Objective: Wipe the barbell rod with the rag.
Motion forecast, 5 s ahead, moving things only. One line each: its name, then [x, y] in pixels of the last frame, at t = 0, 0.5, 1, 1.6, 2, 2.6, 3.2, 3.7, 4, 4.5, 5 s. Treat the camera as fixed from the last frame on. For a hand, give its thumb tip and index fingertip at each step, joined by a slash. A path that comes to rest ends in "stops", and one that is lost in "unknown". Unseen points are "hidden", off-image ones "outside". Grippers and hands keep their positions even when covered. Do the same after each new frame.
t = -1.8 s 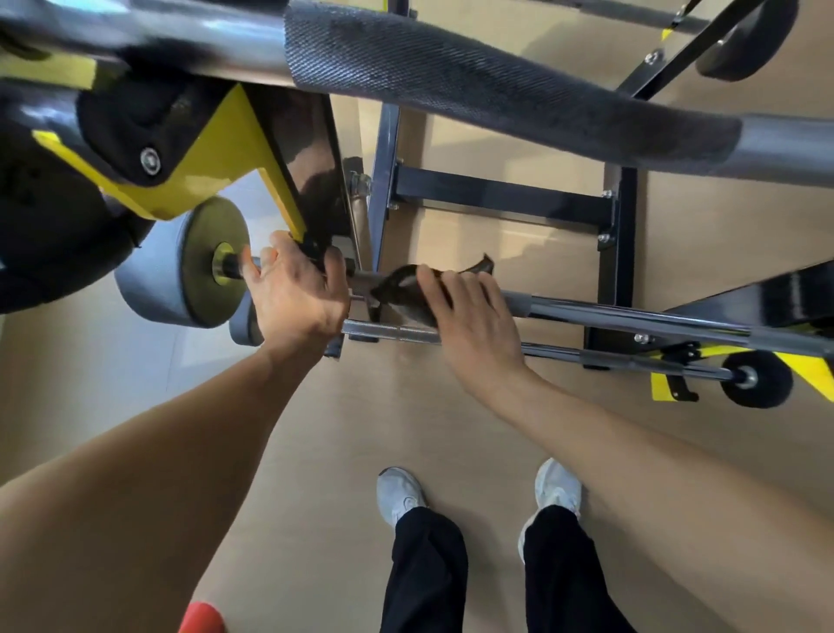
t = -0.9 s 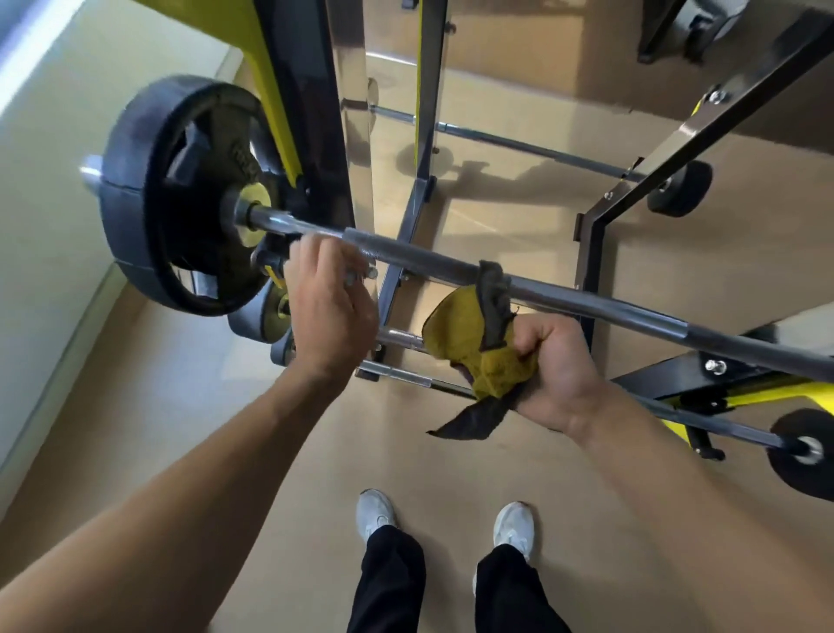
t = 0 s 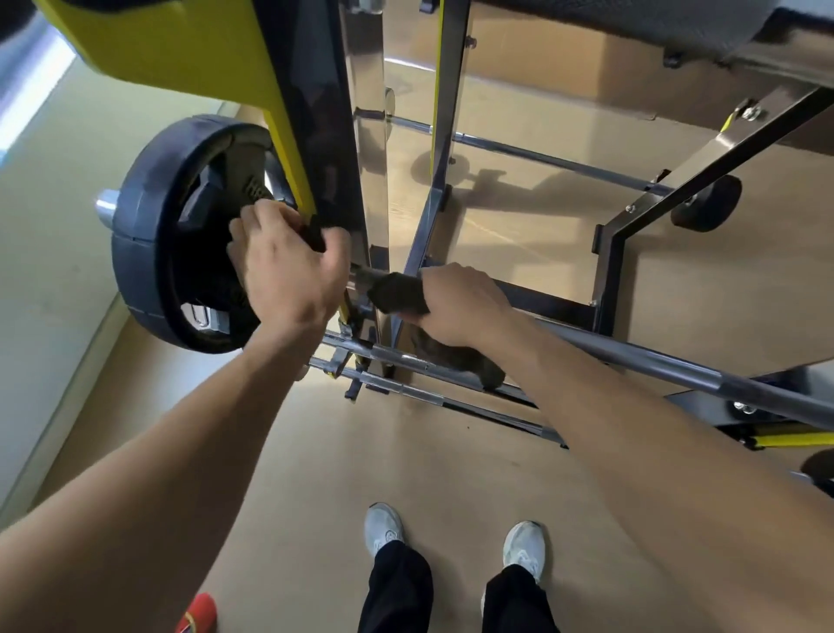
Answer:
yellow and dark gray rag: [424, 326] [437, 312] [470, 341] [483, 339] [380, 304] [376, 314] [393, 315] [506, 342] [365, 301] [433, 324] [526, 337]
left hand: [325, 224]/[299, 224] [327, 214]/[314, 217] [337, 226]/[323, 224] [339, 230]/[319, 220] [339, 228]/[323, 215] [335, 225]/[319, 219] [311, 203]/[312, 219] [314, 201]/[313, 214] [313, 205]/[312, 219] stops
right hand: [401, 310]/[418, 288] [427, 320]/[446, 295] [440, 322]/[459, 304] [478, 314]/[486, 311] [375, 286]/[384, 285] [348, 268]/[358, 282] [359, 247]/[366, 276] [454, 304]/[479, 331] [337, 252]/[363, 286] [388, 260]/[398, 283] [514, 292]/[526, 309]

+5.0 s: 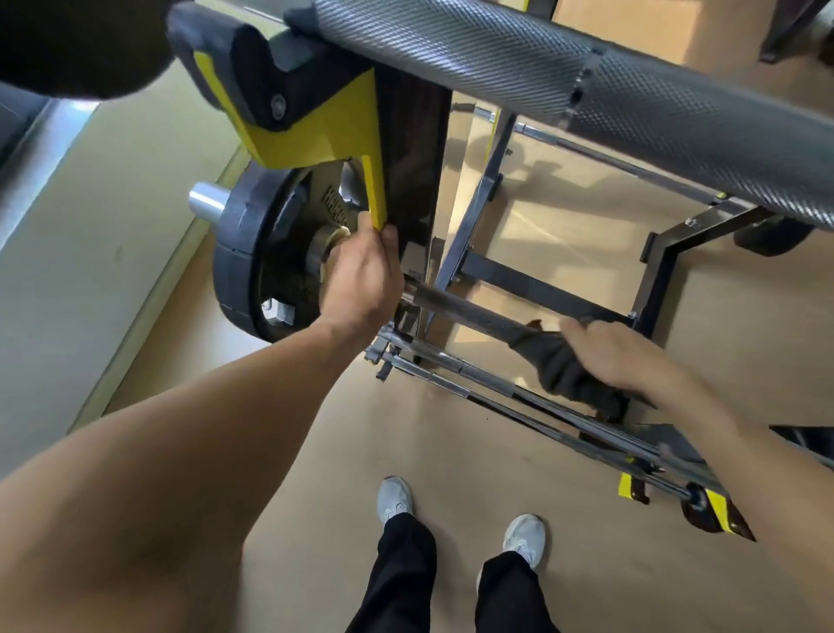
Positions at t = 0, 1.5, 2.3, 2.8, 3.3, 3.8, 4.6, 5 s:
yellow and dark gray rag: [567, 365] outside [729, 420] [814, 476] [827, 479] [731, 477] [743, 481] outside
left hand: [385, 222]/[381, 237] [759, 404]/[721, 395] [727, 390]/[703, 401] [729, 389]/[701, 403] [728, 391]/[705, 404] [723, 392]/[709, 410] [717, 399]/[706, 408] [738, 393]/[705, 406]
right hand: [563, 323]/[570, 337] outside [710, 443]/[725, 398] [827, 520]/[832, 413] [827, 484]/[830, 462] [694, 452]/[704, 419] [702, 437]/[704, 411] outside

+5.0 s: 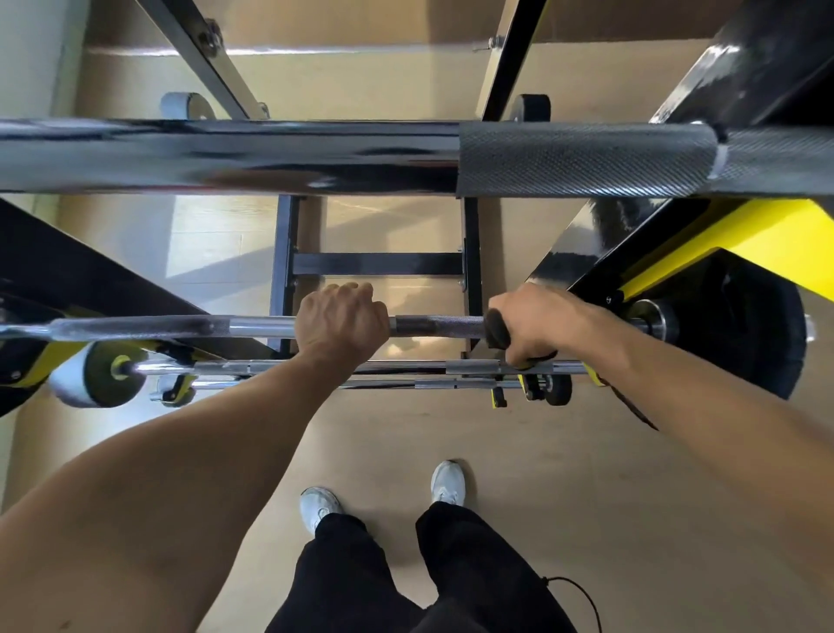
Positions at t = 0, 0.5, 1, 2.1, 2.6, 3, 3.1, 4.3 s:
yellow and dark gray rag: [500, 333] [407, 331] [498, 344] [516, 369] [634, 398] [627, 254] [583, 235] [445, 205]
left hand: [376, 293]/[362, 315] [371, 298]/[359, 317] [377, 294]/[362, 313] [473, 379]/[490, 309] [612, 392]/[595, 386] [598, 206]/[612, 241] [552, 212]/[558, 265] [364, 45]/[331, 80]
right hand: [506, 362]/[500, 331] [409, 339]/[402, 321] [498, 345]/[492, 327] [510, 390]/[495, 362] [718, 354]/[707, 320] [676, 147]/outside [586, 284]/[578, 103] [414, 168]/[462, 131]

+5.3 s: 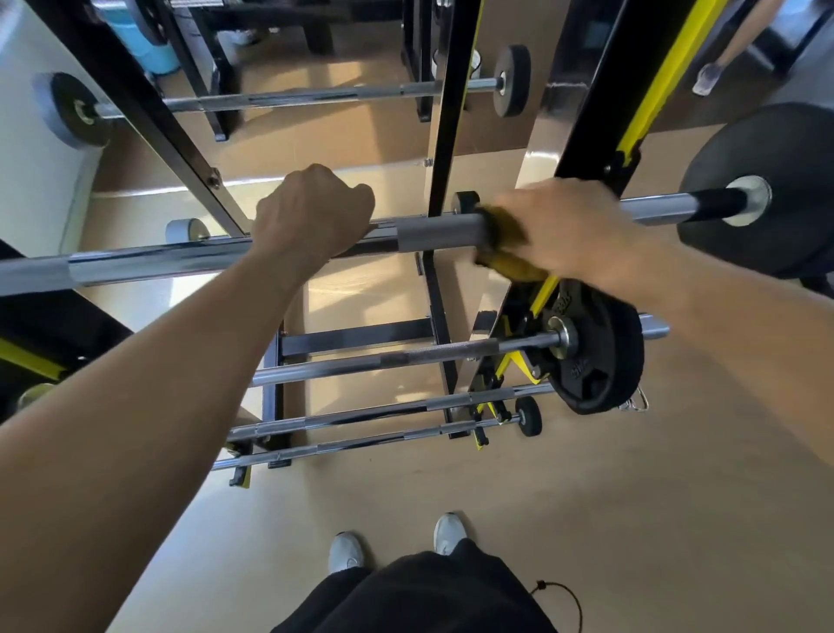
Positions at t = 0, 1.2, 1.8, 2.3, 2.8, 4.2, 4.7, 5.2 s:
yellow and dark gray rag: [508, 245] [429, 248] [470, 246] [407, 255] [457, 259] outside outside [57, 313]
left hand: [351, 191]/[334, 213] [353, 187]/[337, 213] [349, 187]/[331, 213] [339, 177]/[327, 209] [335, 166]/[333, 199] outside outside outside
right hand: [487, 238]/[502, 221] [427, 253]/[436, 226] [460, 252]/[465, 229] [402, 269]/[408, 235] [429, 267]/[441, 221] outside outside outside

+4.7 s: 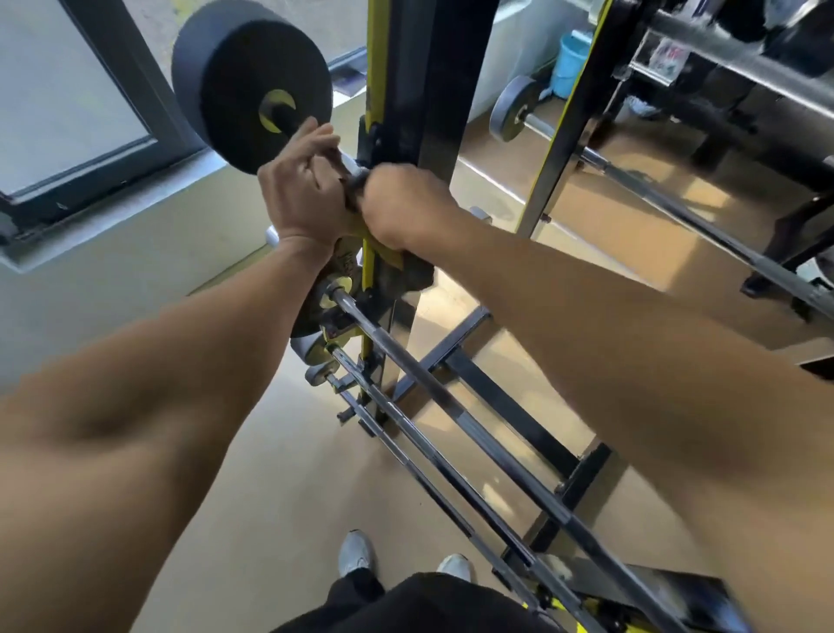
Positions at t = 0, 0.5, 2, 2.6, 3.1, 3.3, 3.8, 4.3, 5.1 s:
yellow and dark gray rag: [384, 248] [450, 302] [396, 244] [453, 285] [475, 318] [415, 261] [406, 250] [576, 540] outside
left hand: [313, 166]/[335, 141] [315, 160]/[338, 144] [308, 159]/[327, 146] [308, 151]/[333, 151] [309, 153]/[332, 154] [311, 154]/[333, 155] [322, 158]/[337, 154] [610, 467]/[622, 466] outside
right hand: [376, 196]/[379, 206] [400, 227]/[434, 247] [367, 176]/[393, 221] [398, 222]/[436, 266] [438, 259]/[466, 300] [378, 188]/[415, 239] [392, 217]/[428, 214] [576, 528]/[572, 492] outside

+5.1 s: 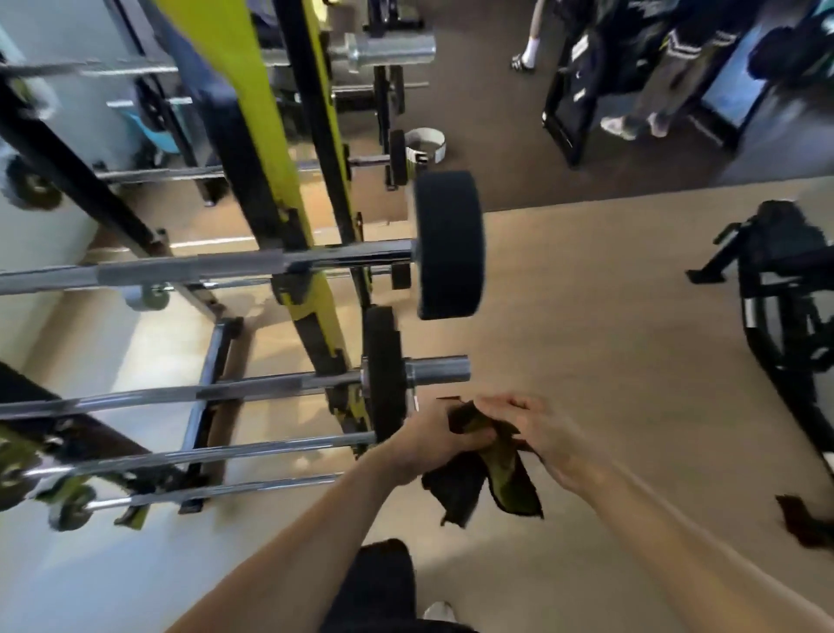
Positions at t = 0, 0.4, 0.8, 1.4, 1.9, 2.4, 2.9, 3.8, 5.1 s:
yellow and dark gray rag: [482, 459] [554, 371] [568, 279] [560, 161] [467, 97] [380, 63] [327, 63] [278, 56] [281, 62]
left hand: [496, 432]/[495, 427] [559, 315]/[551, 341] [554, 250]/[550, 252] [549, 159]/[548, 155] [452, 82]/[452, 103] [370, 67]/[365, 70] [306, 59]/[302, 61] [318, 3]/[320, 21] [329, 37]/[328, 42]
right hand: [471, 401]/[470, 412] [550, 329]/[549, 335] [571, 253]/[562, 251] [557, 150]/[558, 150] [455, 77]/[459, 95] [380, 45]/[374, 56] [317, 55]/[316, 57] [258, 44]/[253, 48] [281, 50]/[274, 69]

